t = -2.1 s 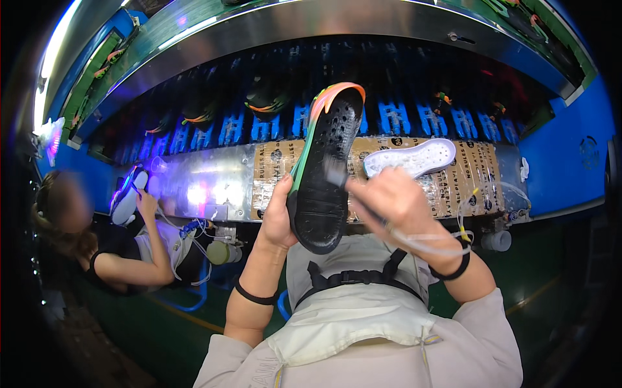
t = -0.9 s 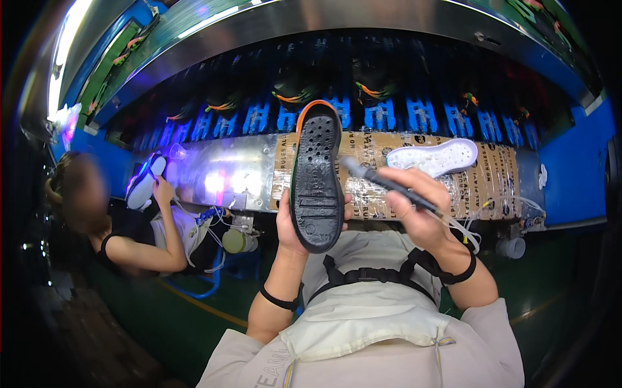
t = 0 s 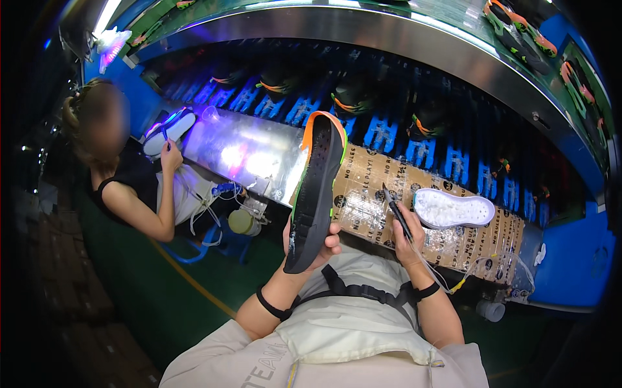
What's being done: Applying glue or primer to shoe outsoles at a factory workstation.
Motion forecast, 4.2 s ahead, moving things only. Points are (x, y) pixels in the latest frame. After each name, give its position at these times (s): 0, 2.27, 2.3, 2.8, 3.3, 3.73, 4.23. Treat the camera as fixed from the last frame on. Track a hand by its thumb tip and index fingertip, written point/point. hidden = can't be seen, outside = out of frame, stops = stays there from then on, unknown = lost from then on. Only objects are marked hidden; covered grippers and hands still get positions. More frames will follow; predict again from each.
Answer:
black outsole with orange and green trim: (315, 191) (341, 203) (338, 201) (344, 181) outside stops
left hand: (296, 208)/(328, 206) (316, 207)/(339, 200) (310, 205)/(338, 199) (280, 203)/(342, 185) (312, 44)/(326, 48) (307, 20)/(303, 15) (317, 15)/(304, 1)

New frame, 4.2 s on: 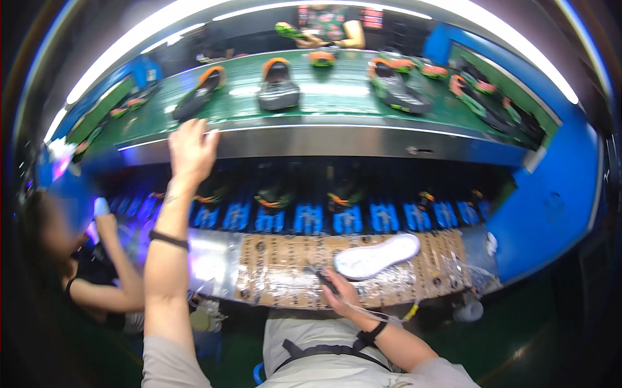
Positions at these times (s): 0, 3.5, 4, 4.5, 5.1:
glue brush with feed tube: (326, 281) (353, 269) (346, 266) stops
right hand: (324, 288)/(326, 268) (350, 277)/(356, 257) (339, 270)/(343, 254) (345, 271)/(346, 257) (351, 270)/(347, 257)

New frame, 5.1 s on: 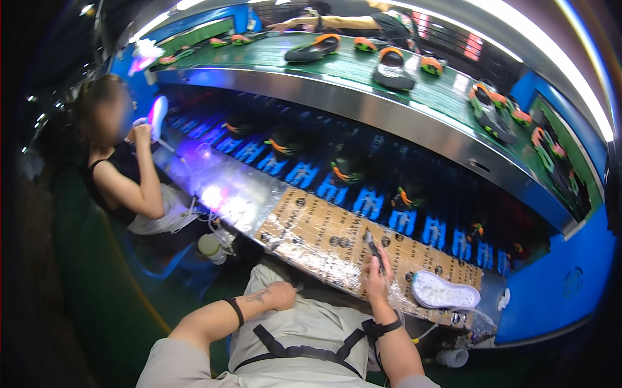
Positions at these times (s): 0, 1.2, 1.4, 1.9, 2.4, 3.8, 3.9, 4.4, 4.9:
black outsole with orange and green trim: (313, 49) (313, 49) (313, 49) (313, 49) (313, 49) (313, 49) (313, 49) (330, 57) (329, 69)
glue brush with feed tube: (375, 252) (385, 254) (380, 242) (372, 244) (365, 245) (358, 246) stops
left hand: (288, 302)/(287, 300) (303, 290)/(301, 289) (310, 299)/(306, 298) (289, 296)/(287, 288) (293, 288)/(282, 280) (308, 60)/(283, 25) (314, 58)/(283, 34) (306, 73)/(286, 52) (287, 71)/(341, 83)
right hand: (374, 259)/(376, 247) (378, 253)/(381, 242) (377, 244)/(379, 233) (370, 249)/(373, 236) (363, 252)/(366, 242) (355, 251)/(361, 239) stops

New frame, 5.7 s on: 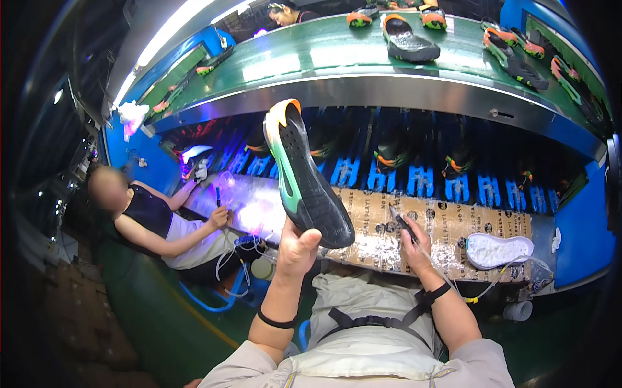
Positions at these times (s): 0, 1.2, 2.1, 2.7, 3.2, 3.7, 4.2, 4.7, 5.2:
black outsole with orange and green trim: (304, 177) (304, 217) (298, 208) (287, 215) (292, 212) (293, 213) (294, 216) (318, 218) (330, 216)
left hand: (316, 235)/(315, 195) (325, 269)/(313, 236) (334, 286)/(319, 236) (256, 253)/(295, 230) (260, 252)/(299, 236) (265, 252)/(301, 237) (262, 255)/(303, 232) (333, 281)/(318, 242) (341, 282)/(317, 236)

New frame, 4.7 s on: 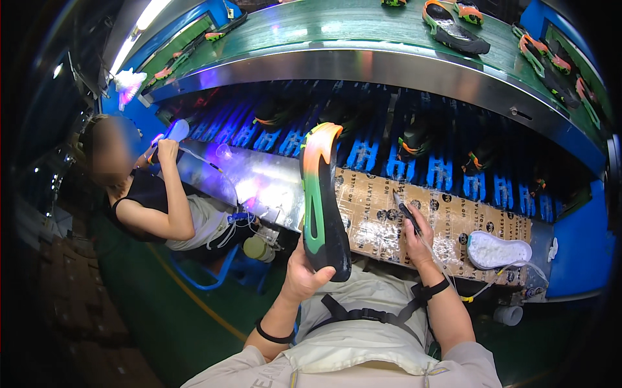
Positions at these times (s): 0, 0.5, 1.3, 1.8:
black outsole with orange and green trim: (324, 201) (336, 199) outside (348, 3)
left hand: (335, 270)/(320, 225) (343, 270)/(319, 219) (327, 24)/(372, 39) (373, 38)/(355, 17)

